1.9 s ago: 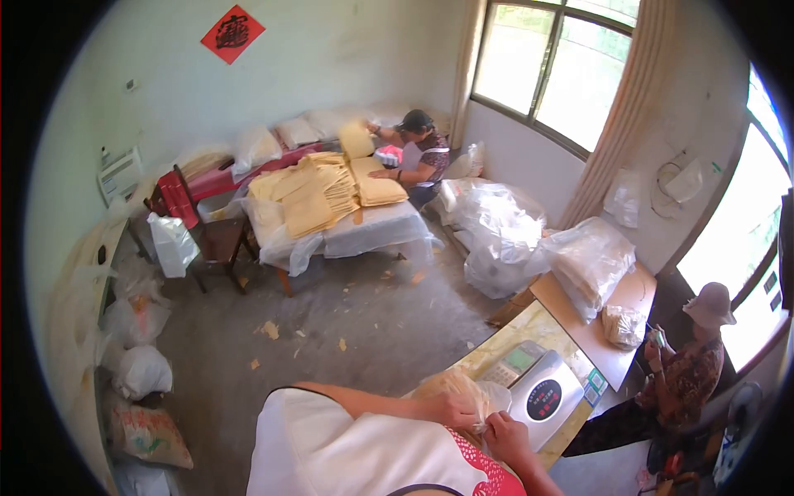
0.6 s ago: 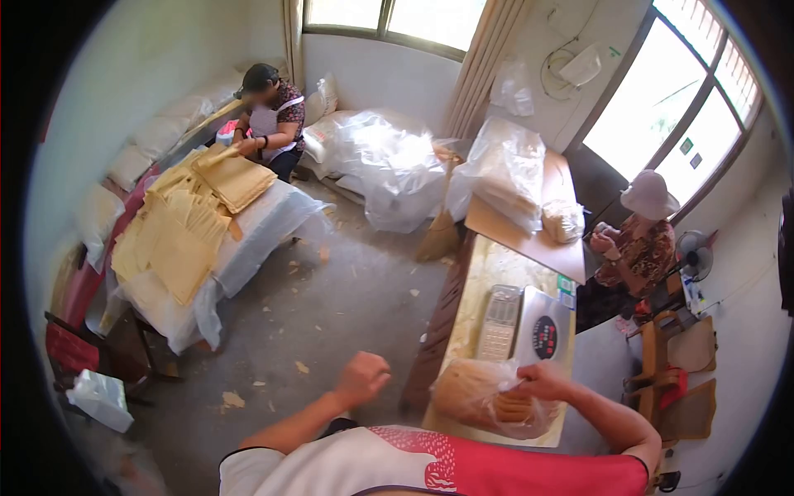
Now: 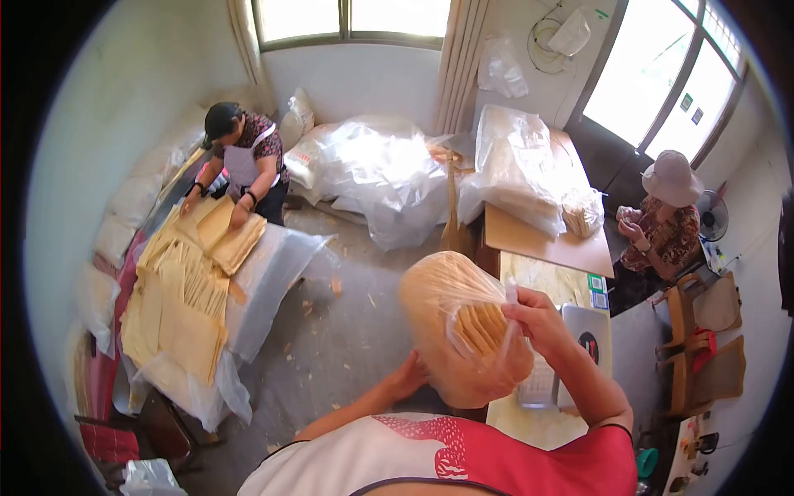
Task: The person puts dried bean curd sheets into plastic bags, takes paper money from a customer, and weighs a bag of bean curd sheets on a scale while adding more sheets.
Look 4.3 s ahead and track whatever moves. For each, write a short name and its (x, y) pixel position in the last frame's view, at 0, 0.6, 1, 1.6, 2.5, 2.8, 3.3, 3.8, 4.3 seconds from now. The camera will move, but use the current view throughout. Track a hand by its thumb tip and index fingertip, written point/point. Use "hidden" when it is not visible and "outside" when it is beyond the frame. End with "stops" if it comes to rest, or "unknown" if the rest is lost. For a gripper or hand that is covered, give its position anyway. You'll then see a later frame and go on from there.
bagged bundle of folded bean curd sheets: (464, 329) (496, 176) (523, 155) (520, 159) (520, 152) stops
clear plastic bag: hidden hidden hidden hidden (408, 158) (416, 142) (434, 129) (428, 124) (414, 110)
left hand: (415, 352)/(435, 348) (465, 147)/(471, 156) (514, 117)/(511, 117) (503, 129)/(505, 120) (425, 166)/(425, 167) (424, 148)/(424, 151) (419, 127)/(421, 126) (407, 115)/(409, 115) (393, 90)/(394, 89)
right hand: (505, 306)/(503, 309) (542, 158)/(544, 161) (540, 154)/(538, 155) (513, 132)/(523, 123) (495, 116)/(500, 115) (455, 124)/(455, 123) (450, 136)/(452, 135) (445, 129)/(444, 133) (448, 129)/(452, 123)

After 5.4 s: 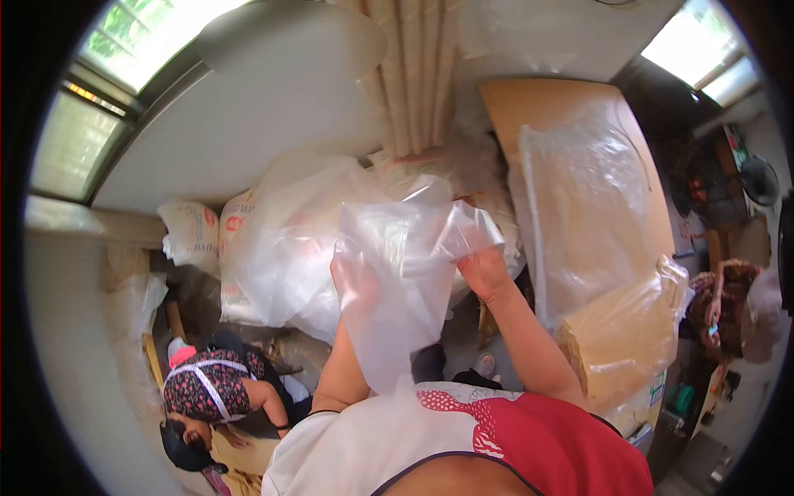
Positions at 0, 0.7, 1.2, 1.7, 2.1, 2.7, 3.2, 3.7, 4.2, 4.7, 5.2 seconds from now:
bagged bundle of folded bean curd sheets: (623, 337) (623, 337) (623, 337) (623, 337) (623, 337) (623, 337) (623, 337) (623, 337) (623, 337) (625, 346) (638, 346)
clear plastic bag: (403, 273) (548, 365) (599, 422) (602, 458) (613, 458) (622, 464) (664, 419) (654, 352) (651, 326) (654, 325) (661, 329)
left hand: (356, 252)/(364, 239) (380, 232)/(387, 225) (591, 438)/(589, 427) (608, 441)/(610, 442) (599, 417)/(602, 414) (662, 461)/(672, 448) (643, 403)/(649, 399) (649, 293)/(648, 289) (642, 287)/(647, 265) (649, 281)/(647, 284) (681, 275)/(677, 305)
right hand: (473, 226)/(454, 218) (593, 338)/(585, 340) (604, 428)/(592, 431) (612, 457)/(610, 458) (654, 462)/(649, 468) (636, 461)/(648, 455) (680, 443)/(683, 438) (625, 426)/(627, 418) (667, 360)/(663, 357) (673, 368)/(659, 351) (674, 363)/(661, 344)

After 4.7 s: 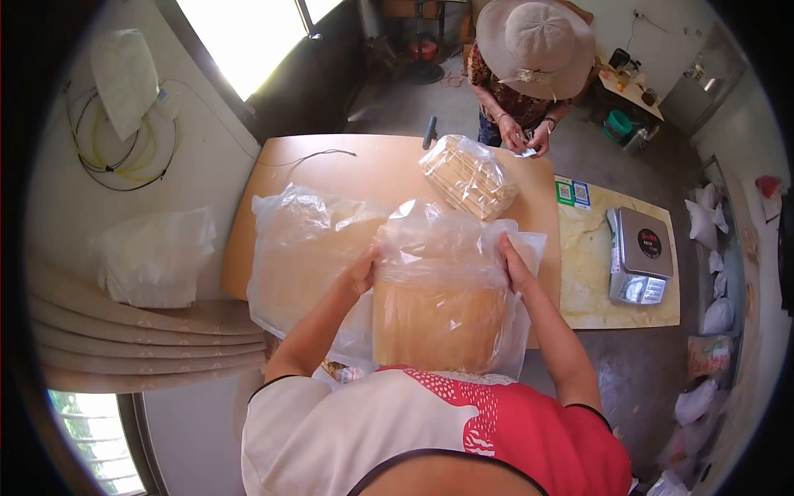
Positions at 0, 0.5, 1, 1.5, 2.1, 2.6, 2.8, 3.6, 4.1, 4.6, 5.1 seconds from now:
bagged bundle of folded bean curd sheets: (439, 298) (443, 283) (452, 278) (449, 283) (455, 288) (452, 297) (454, 305) (495, 317) (505, 338) stops
clear plastic bag: (439, 248) (446, 245) (450, 258) (448, 253) (452, 264) (445, 276) (444, 280) (460, 285) (457, 299) (468, 299) (464, 300)
left hand: (385, 246)/(397, 240) (382, 211)/(422, 217) (385, 316)/(386, 296) (397, 299)/(399, 277) (382, 328)/(388, 325) (402, 361)/(400, 353) (429, 364)/(429, 357) (432, 359)/(432, 357) (484, 356)/(495, 350) (485, 365)/(489, 357) (478, 397)/(476, 390)
right hand: (503, 233)/(483, 236) (507, 219)/(482, 225) (515, 305)/(504, 312) (457, 279)/(463, 241) (533, 272)/(534, 264) (513, 334)/(516, 325) (507, 326)/(511, 320) (542, 344)/(547, 338) (530, 351)/(533, 340) (526, 392)/(523, 391) (492, 407)/(481, 375)

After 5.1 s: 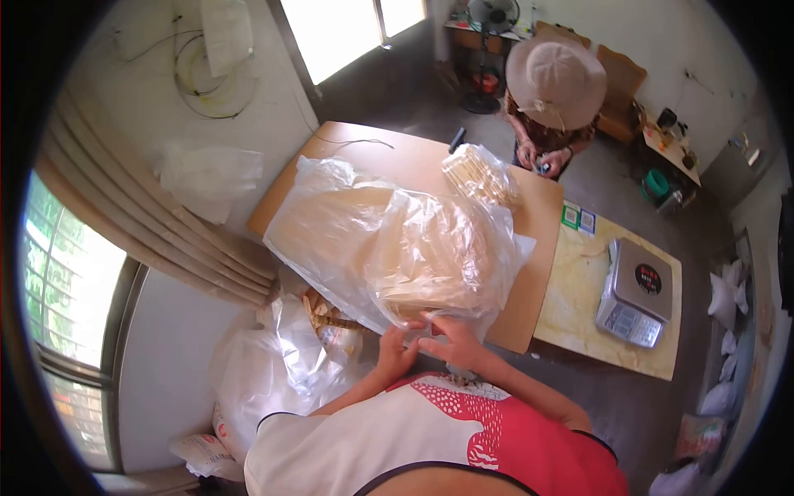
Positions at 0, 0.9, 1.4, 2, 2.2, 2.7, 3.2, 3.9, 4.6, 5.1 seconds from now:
bagged bundle of folded bean curd sheets: (434, 254) (390, 172) (391, 105) (398, 150) stops
clear plastic bag: (437, 260) (398, 165) (390, 105) (398, 153) stops
blue banknote: hidden (532, 164) (532, 164) (532, 164) (532, 164) (451, 237) (485, 285) (539, 405) (573, 402) (580, 383)
left hand: (417, 340)/(417, 329) (376, 62)/(387, 68) (362, 67)/(364, 65) (408, 173)/(406, 177) (401, 177)/(398, 172) (433, 230)/(454, 214) (473, 288)/(471, 288) (524, 423)/(521, 420) (585, 397)/(581, 397) (581, 375)/(577, 374)
right hand: (423, 344)/(425, 315) (466, 273)/(465, 262) (464, 284)/(465, 280) (461, 250)/(470, 242) (451, 234)/(466, 221) (455, 240)/(455, 234) (506, 283)/(504, 281) (561, 410)/(561, 401) (588, 405)/(582, 403) (602, 383)/(607, 374)

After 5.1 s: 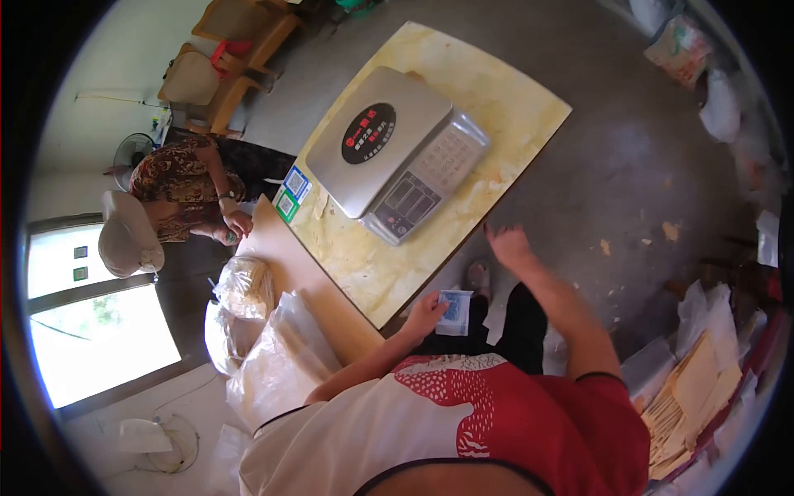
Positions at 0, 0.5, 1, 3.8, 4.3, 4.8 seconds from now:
blue banknote: (453, 312) (513, 271) (526, 179) hidden hidden hidden
dark red wooden cabinet door: hidden (509, 199) (576, 174) hidden hidden hidden
left hand: (445, 304)/(442, 304) (486, 289)/(486, 292) (487, 196)/(487, 195) unknown
right hand: (498, 241)/(491, 226) (498, 232)/(490, 226) (585, 244)/(581, 240) unknown

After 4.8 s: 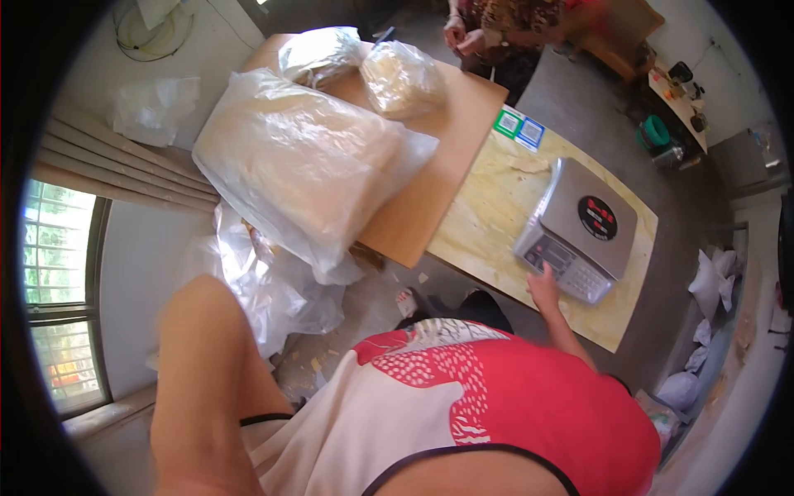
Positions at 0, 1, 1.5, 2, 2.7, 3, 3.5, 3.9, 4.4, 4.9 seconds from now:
bagged bundle of folded bean curd sheets: (320, 57) (318, 52) (310, 36) (306, 42) (434, 142) (479, 153) (513, 157) (584, 175) (638, 232) (637, 249)
clear plastic bag: (320, 55) (318, 52) (310, 37) (302, 38) (422, 126) (473, 138) (508, 143) (584, 162) (642, 235) (633, 257)

